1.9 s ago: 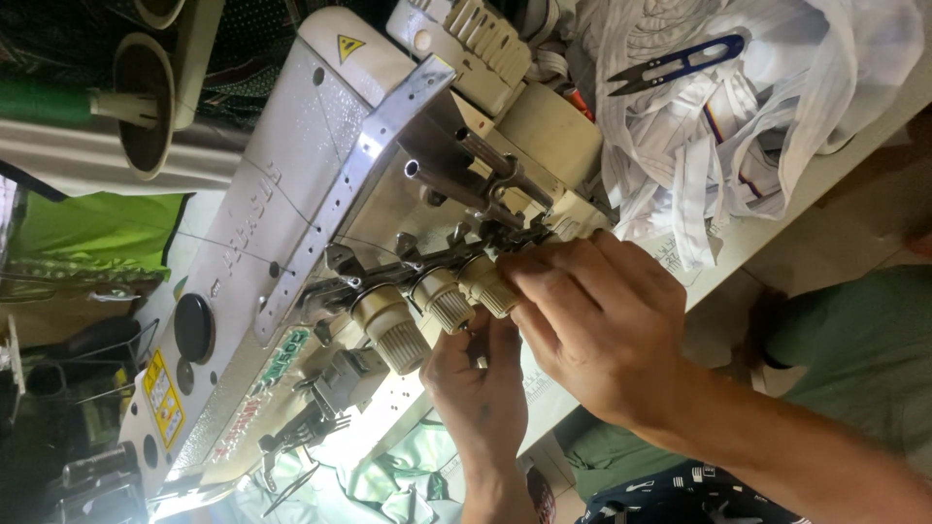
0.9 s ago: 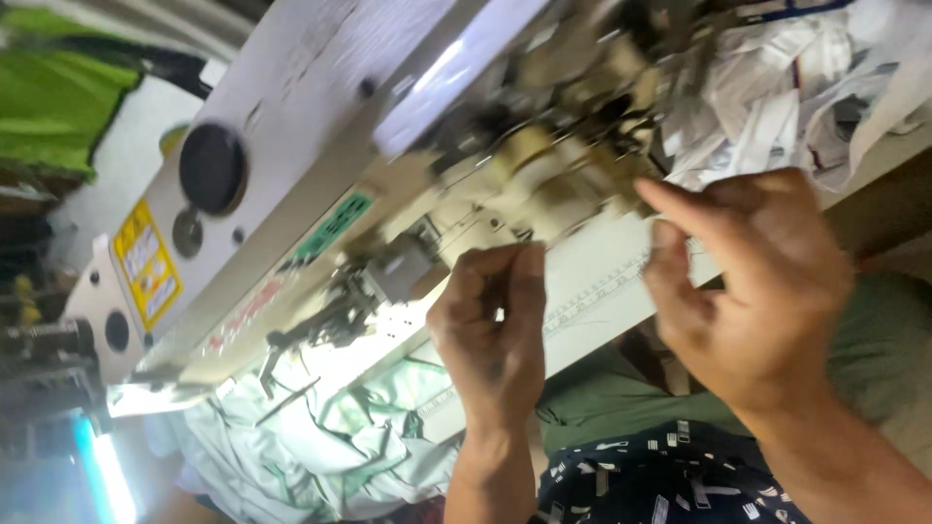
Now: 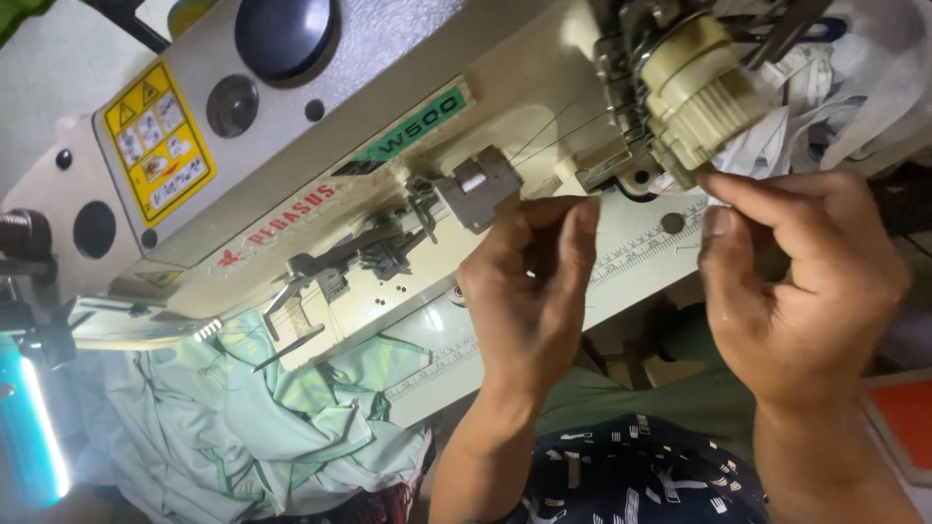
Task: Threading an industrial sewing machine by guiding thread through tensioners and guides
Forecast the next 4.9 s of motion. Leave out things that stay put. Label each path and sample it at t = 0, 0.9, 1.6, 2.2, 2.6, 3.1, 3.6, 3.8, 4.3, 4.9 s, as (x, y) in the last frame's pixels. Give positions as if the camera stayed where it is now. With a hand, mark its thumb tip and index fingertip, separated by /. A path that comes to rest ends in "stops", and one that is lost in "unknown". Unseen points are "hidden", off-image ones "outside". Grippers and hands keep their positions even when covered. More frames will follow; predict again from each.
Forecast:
thin green sewing thread: (612, 194) (639, 188) (620, 208) (620, 218) (632, 210) (632, 204) (592, 215) (573, 219) (569, 228) (549, 214)
left hand: (591, 217)/(588, 217) (624, 247)/(630, 259) (598, 261)/(590, 279) (586, 247)/(585, 250) (600, 246)/(599, 252) (601, 223)/(598, 250) (593, 226)/(578, 257) (567, 237)/(550, 247) (568, 229)/(565, 243) (533, 230)/(546, 237)
right hand: (720, 200)/(721, 174) (676, 157)/(697, 128) (684, 130)/(718, 179) (668, 135)/(716, 177) (700, 124)/(722, 173) (690, 143)/(712, 149) (745, 204)/(726, 137) (719, 223)/(708, 130) (688, 216)/(680, 120) (687, 214)/(690, 121)

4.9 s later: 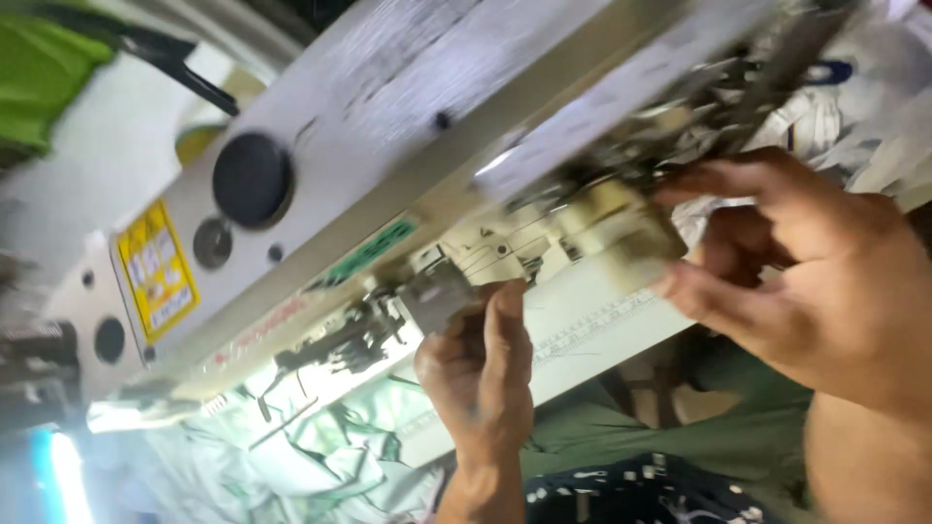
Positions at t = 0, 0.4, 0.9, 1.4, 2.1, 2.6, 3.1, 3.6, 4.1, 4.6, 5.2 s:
thin green sewing thread: (530, 281) (526, 306) (511, 347) (496, 421) (552, 440) (556, 395) (561, 370) (576, 348) (574, 338) (589, 285) (587, 273)
left hand: (511, 300)/(529, 301) (508, 329)/(531, 337) (495, 372)/(509, 361) (484, 442)/(480, 417) (528, 462)/(532, 446) (528, 413)/(527, 402) (540, 399)/(548, 382) (552, 386)/(543, 342) (552, 351)/(556, 348) (543, 322)/(542, 279) (550, 285)/(549, 240)
right hand: (664, 286)/(664, 194) (672, 268)/(707, 179) (723, 252)/(822, 320) (671, 263)/(738, 228) (575, 459)/(558, 419) (578, 388)/(577, 371) (587, 376)/(580, 345) (603, 353)/(598, 339) (598, 335)/(596, 328) (627, 276)/(629, 280) (632, 264)/(639, 275)

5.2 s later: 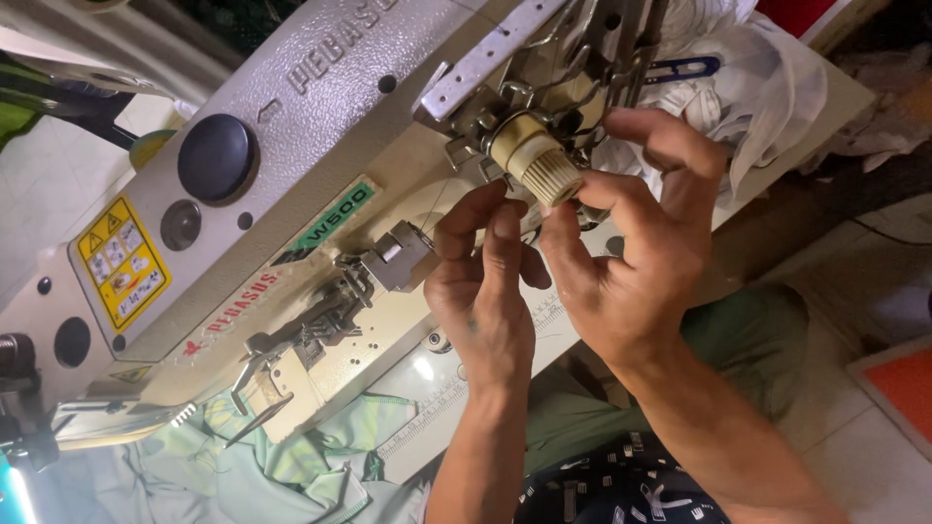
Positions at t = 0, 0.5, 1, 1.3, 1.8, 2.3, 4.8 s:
thin green sewing thread: (536, 208) (531, 202) (530, 198) (530, 195) (535, 192) (542, 190) hidden
right hand: (572, 193)/(578, 195) (576, 196)/(574, 188) (570, 189)/(572, 190) (559, 187)/(566, 189) (569, 184)/(573, 183) (575, 179)/(574, 175) (708, 315)/(701, 314)

